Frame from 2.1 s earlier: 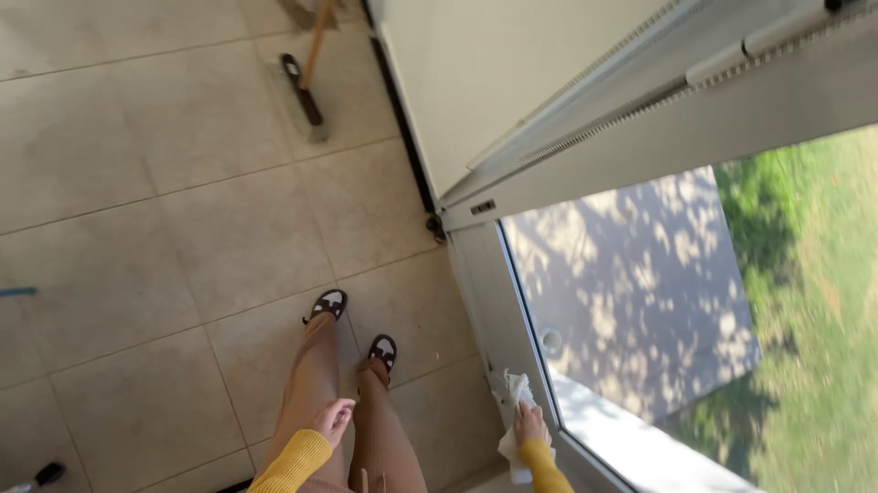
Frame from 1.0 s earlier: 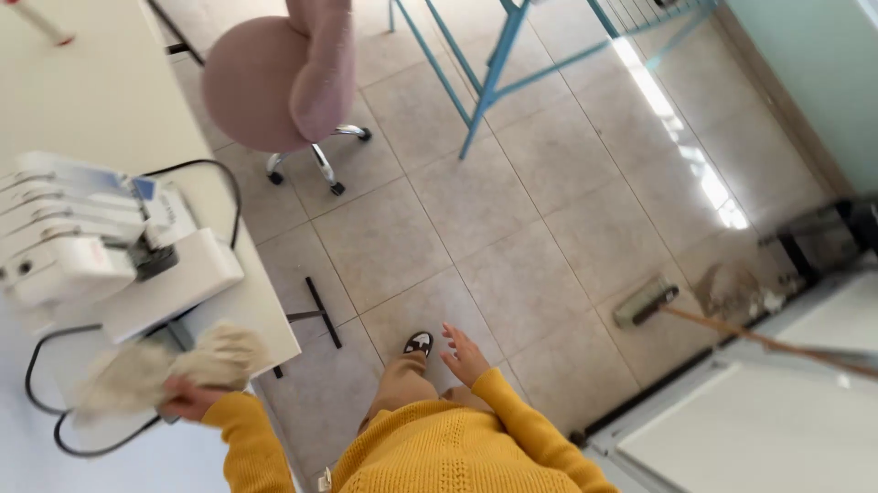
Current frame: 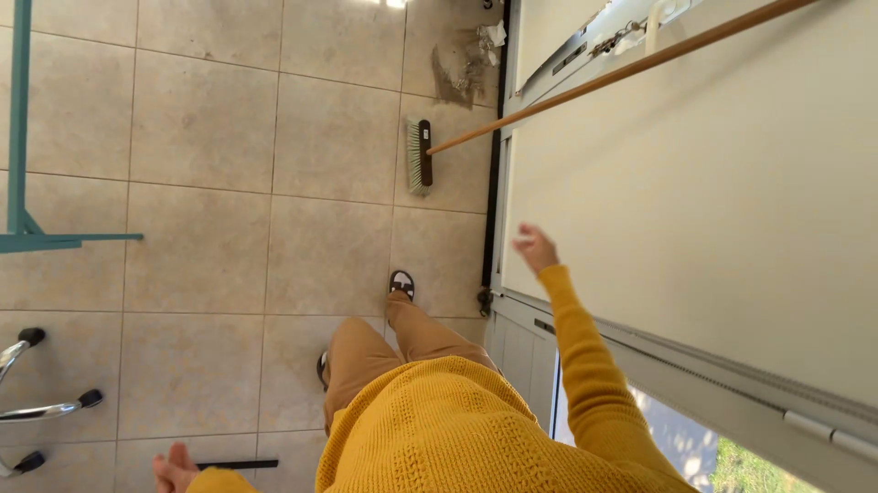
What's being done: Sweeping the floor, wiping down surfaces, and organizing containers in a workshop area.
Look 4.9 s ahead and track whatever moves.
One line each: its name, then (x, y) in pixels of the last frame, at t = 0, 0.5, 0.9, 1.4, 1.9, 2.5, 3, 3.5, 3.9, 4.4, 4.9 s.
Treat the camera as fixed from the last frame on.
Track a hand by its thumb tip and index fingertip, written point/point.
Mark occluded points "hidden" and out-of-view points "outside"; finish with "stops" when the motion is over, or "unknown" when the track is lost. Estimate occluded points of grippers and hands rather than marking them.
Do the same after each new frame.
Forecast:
broom with wooden handle: (604, 81) (605, 85) outside outside outside outside outside outside outside outside outside
left hand: (144, 444)/(152, 437) (241, 218)/(239, 214) (516, 83)/(509, 41) outside outside/(229, 5) outside outside outside (303, 61)/(297, 65) outside outside
right hand: (513, 240)/(521, 223) (722, 41)/(729, 50) outside outside outside outside outside unknown

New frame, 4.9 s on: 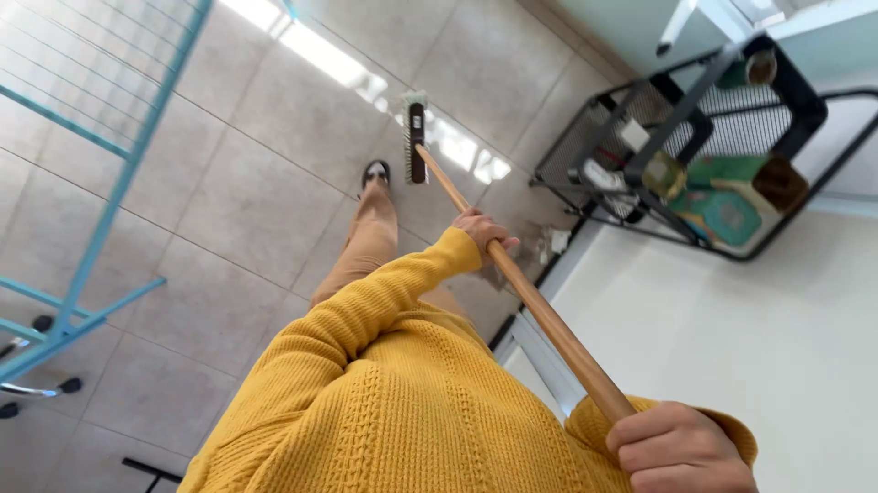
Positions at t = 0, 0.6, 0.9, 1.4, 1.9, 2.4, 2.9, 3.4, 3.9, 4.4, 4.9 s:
broom with wooden handle: (514, 274) outside outside outside outside (636, 141) (644, 57) (598, 40) (594, 151) (577, 100) (550, 327)
left hand: (517, 247)/(494, 252) outside outside outside outside (623, 109)/(619, 103) (643, 35)/(626, 36) (593, 36)/(577, 39) (582, 140)/(579, 147) (541, 105)/(538, 102) (544, 302)/(536, 288)
right hand: (643, 492)/(688, 491) outside outside outside outside outside/(866, 143) outside/(854, 40) outside/(823, 29) (799, 117)/(785, 133) (737, 136)/(701, 161) (710, 436)/(685, 462)

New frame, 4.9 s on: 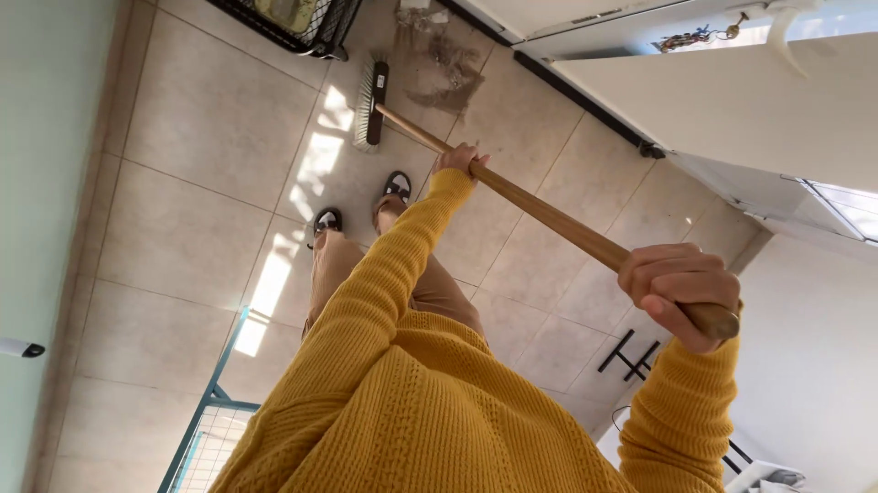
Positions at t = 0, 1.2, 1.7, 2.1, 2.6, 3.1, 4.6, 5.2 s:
broom with wooden handle: (514, 193) outside outside outside outside outside outside outside
black mesh rolling cart: (295, 23) outside outside (292, 44) (247, 158) (223, 250) (213, 313) (213, 313)
left hand: (486, 163)/(469, 169) outside (222, 62)/(205, 63) (265, 144)/(254, 150) (261, 251)/(270, 252) (252, 334)/(256, 336) (202, 221)/(214, 210) (157, 133)/(137, 85)
right hand: (646, 305)/(672, 318) outside outside outside (225, 48)/(193, 39) (128, 205)/(104, 207) outside outside

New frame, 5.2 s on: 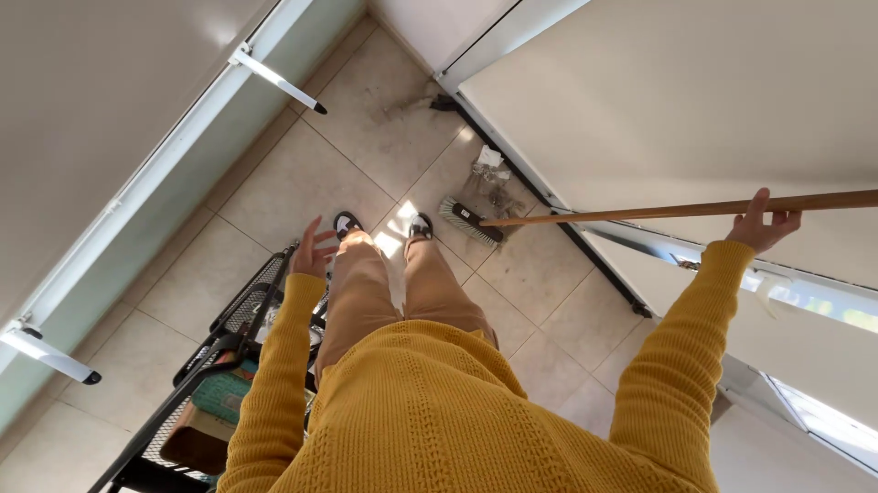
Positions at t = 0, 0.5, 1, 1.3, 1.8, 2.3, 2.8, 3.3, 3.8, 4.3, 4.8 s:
broom with wooden handle: (645, 212) (692, 311) (579, 263) (502, 145) (546, 30) outside outside (580, 31) (498, 80) (536, 10) (550, 64)
left hand: (318, 255)/(320, 222) (545, 292)/(561, 253) (469, 227)/(474, 225) (424, 157)/(421, 159) (472, 79)/(466, 90) (465, 84)/(464, 84) (471, 95)/(469, 98) (475, 113)/(475, 118) (420, 139)/(422, 144) (453, 77)/(443, 85) (452, 124)/(456, 126)
right hand: (765, 195)/(794, 206) outside/(857, 377) (841, 377)/(782, 350) (657, 202)/(664, 216) (724, 66)/(727, 104) (740, 25)/(736, 79) (747, 44)/(744, 96) (765, 73)/(755, 131) (626, 82)/(639, 114) (646, 38)/(662, 74) (686, 111)/(688, 146)

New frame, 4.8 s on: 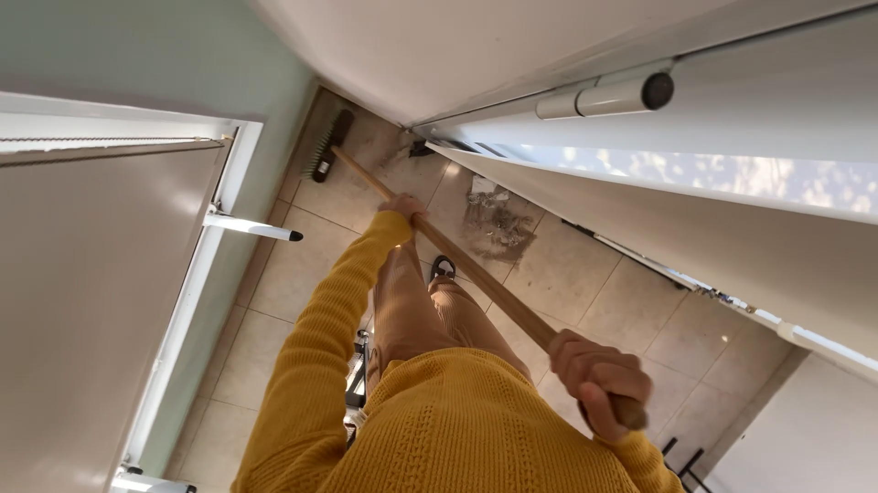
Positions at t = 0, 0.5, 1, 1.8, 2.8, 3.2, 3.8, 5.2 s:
broom with wooden handle: (460, 257) (478, 294) (548, 360) (543, 341) (566, 374) (604, 372) (595, 410) (608, 393)
pile of dust and paper scraps: (497, 222) (497, 222) (497, 222) (497, 222) (497, 222) (547, 252) (560, 273) (566, 283)
left hand: (417, 221)/(420, 222) (440, 246)/(434, 251) (500, 299)/(502, 301) (492, 278)/(491, 278) (499, 314)/(499, 314) (547, 304)/(540, 299) (544, 335)/(544, 335) (543, 323)/(539, 320)
right hand: (572, 372)/(585, 393) (589, 454)/(603, 463) outside outside outside outside outside outside

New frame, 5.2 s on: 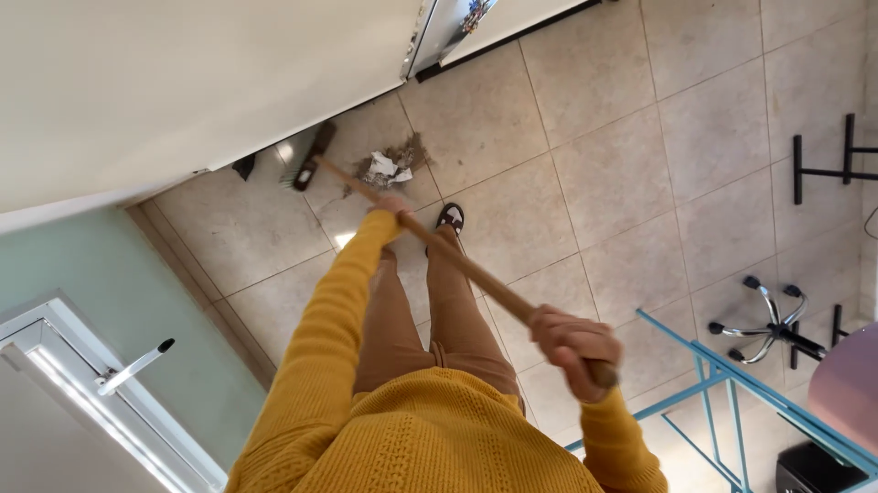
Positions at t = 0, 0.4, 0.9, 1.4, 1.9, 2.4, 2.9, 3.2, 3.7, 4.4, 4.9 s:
broom with wooden handle: (446, 249) (537, 241) (549, 261) (526, 266) (468, 284) (471, 331) (517, 296) (647, 297) (599, 273) (589, 309) (605, 356)
pile of dust and paper scraps: (390, 166) (405, 155) (444, 181) (444, 181) (444, 181) (444, 181) (444, 181) (525, 225) (507, 210) stops
left hand: (410, 219)/(406, 221) (485, 224)/(489, 224) (489, 221)/(493, 224) (484, 235)/(487, 234) (447, 256)/(430, 247) (433, 271)/(419, 272) (471, 265)/(463, 265) (589, 263)/(580, 265) (538, 241)/(539, 240) (534, 282)/(528, 277) (533, 296)/(522, 291)
right hand: (557, 351)/(563, 368) (721, 374)/(694, 397) (703, 413)/(692, 437) (652, 426)/(632, 446) (596, 452)/(602, 469) outside (643, 390)/(651, 396) (831, 415)/(832, 429) (753, 417)/(743, 431) (754, 455)/(744, 470) outside

